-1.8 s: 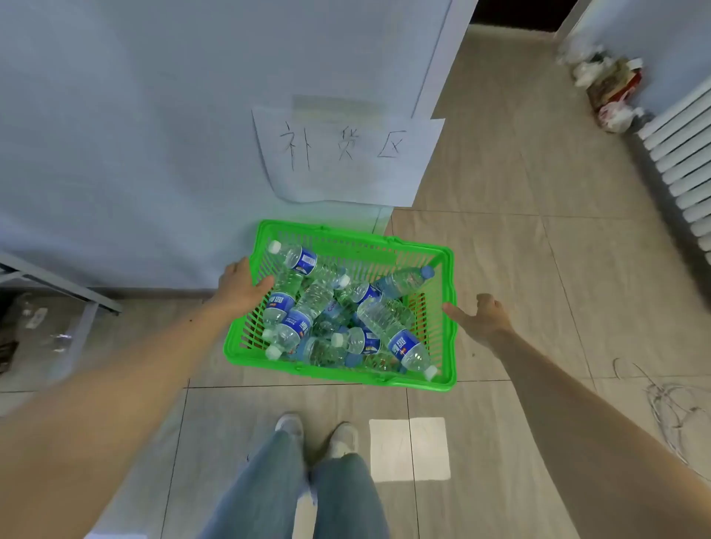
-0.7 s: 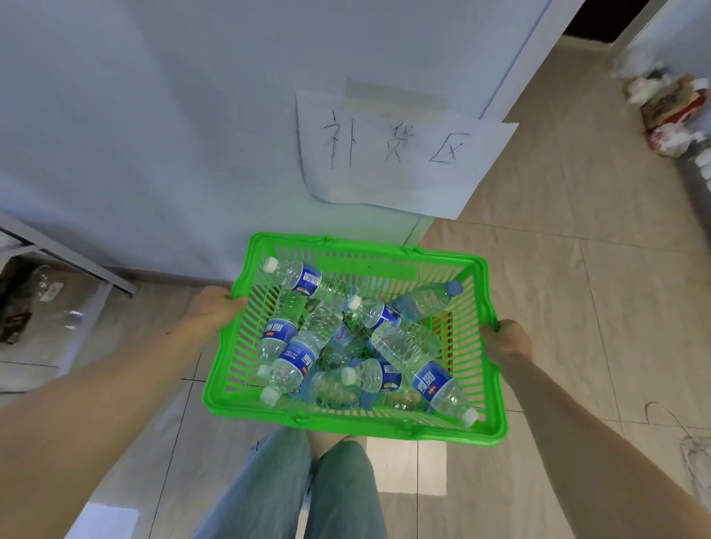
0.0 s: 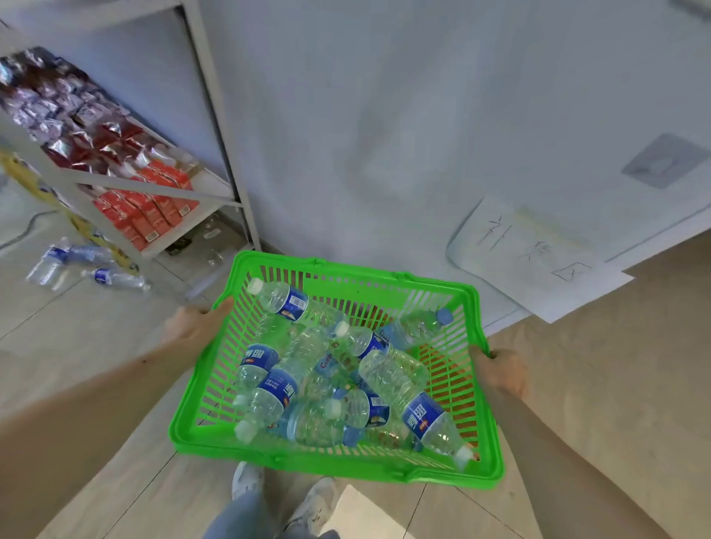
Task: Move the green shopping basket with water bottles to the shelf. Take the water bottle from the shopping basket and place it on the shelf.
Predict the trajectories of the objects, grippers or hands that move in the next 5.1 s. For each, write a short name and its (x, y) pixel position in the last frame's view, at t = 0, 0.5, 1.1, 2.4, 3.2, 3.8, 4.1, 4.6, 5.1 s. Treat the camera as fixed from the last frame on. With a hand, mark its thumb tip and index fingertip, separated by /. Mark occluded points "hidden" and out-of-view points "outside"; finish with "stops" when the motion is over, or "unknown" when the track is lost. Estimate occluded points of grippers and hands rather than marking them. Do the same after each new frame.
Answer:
green shopping basket: (342, 369) (197, 373) (34, 378) outside (36, 315) (70, 322) stops
blue-label water bottle with white cap: (411, 407) (264, 391) (87, 381) outside (31, 334) (66, 340) (66, 339) (73, 341) outside
blue-label water bottle with white cap: (372, 409) (231, 405) (66, 402) outside (31, 333) (65, 339) stops
blue-label water bottle with white cap: (298, 306) (136, 314) outside outside (43, 269) (73, 281) (67, 280) stops
blue-label water bottle with white cap: (381, 350) (238, 341) (84, 339) outside (79, 313) (108, 321) stops
left hand: (229, 296)/(216, 332) (49, 315)/(25, 356) outside outside outside (10, 280)/(5, 283) (22, 286)/(24, 268) (41, 302)/(49, 297) outside
right hand: (472, 345)/(475, 372) (323, 308)/(337, 337) (155, 283)/(199, 311) (23, 283)/(14, 319) (100, 326)/(84, 347) (124, 335)/(121, 354) (80, 339)/(99, 335) (60, 355)/(87, 360) outside

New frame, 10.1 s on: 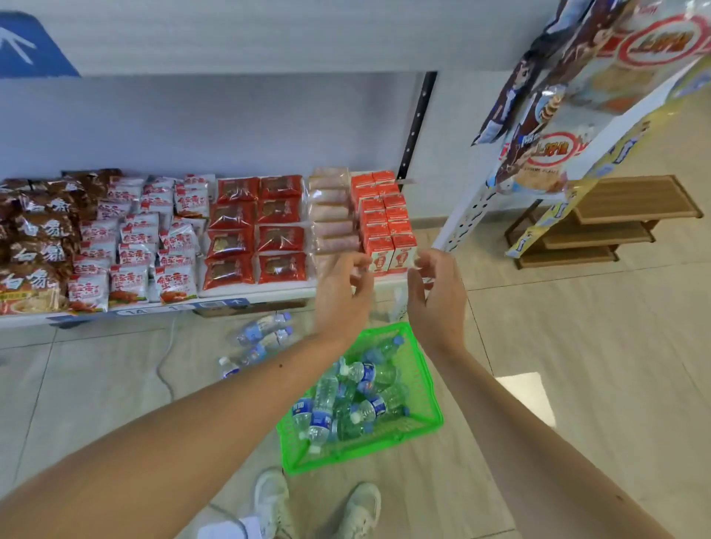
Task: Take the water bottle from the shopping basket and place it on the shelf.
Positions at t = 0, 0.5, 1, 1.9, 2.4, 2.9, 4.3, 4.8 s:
blue-label water bottle with white cap: (378, 406) (378, 406) (379, 404) (360, 339) outside hidden outside outside
left hand: (369, 269)/(373, 261) (359, 372)/(355, 370) (345, 392)/(342, 392) (369, 378)/(370, 346) (357, 224)/(365, 165) outside outside outside
right hand: (417, 270)/(418, 254) (375, 386)/(384, 367) (369, 422)/(358, 404) (359, 315)/(357, 305) outside unknown

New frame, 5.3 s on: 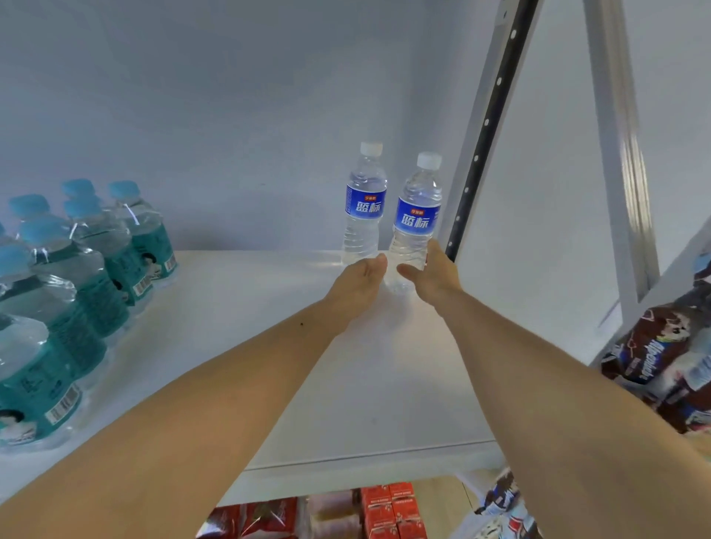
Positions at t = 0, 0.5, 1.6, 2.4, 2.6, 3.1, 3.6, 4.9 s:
blue-label water bottle with white cap: (414, 224) (412, 214) stops
left hand: (385, 253)/(384, 266) (381, 267)/(381, 279) (371, 269)/(364, 279) (345, 447)/(344, 424) outside/(338, 524) outside outside outside
right hand: (398, 265)/(417, 243) (398, 255)/(414, 235) (418, 252)/(437, 243) (434, 417)/(436, 388) (443, 516)/(447, 478) outside outside outside

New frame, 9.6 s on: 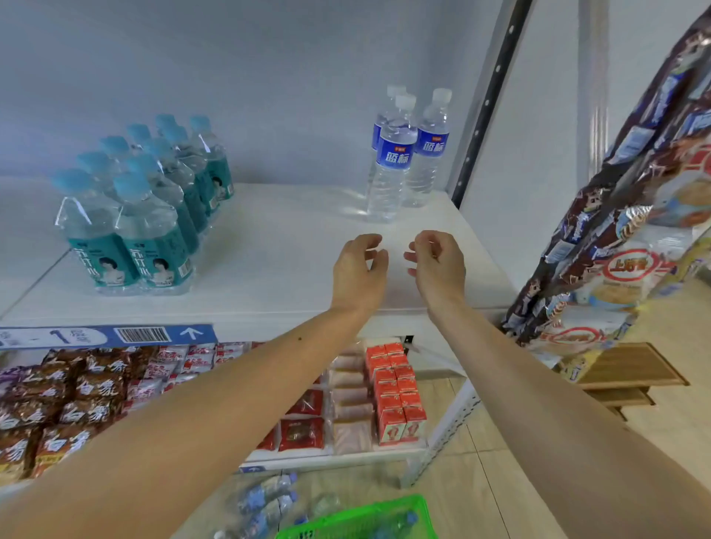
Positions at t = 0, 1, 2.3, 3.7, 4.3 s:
blue-label water bottle with white cap: outside outside (367, 526) (423, 219) (434, 187)
left hand: (379, 250)/(379, 235) (345, 523)/(345, 519) outside/(345, 515) (433, 277)/(424, 242) (439, 234)/(420, 204)
right hand: (421, 236)/(418, 237) (383, 538)/(388, 528) (371, 487)/(370, 485) (450, 87)/(443, 97) (449, 109)/(445, 105)

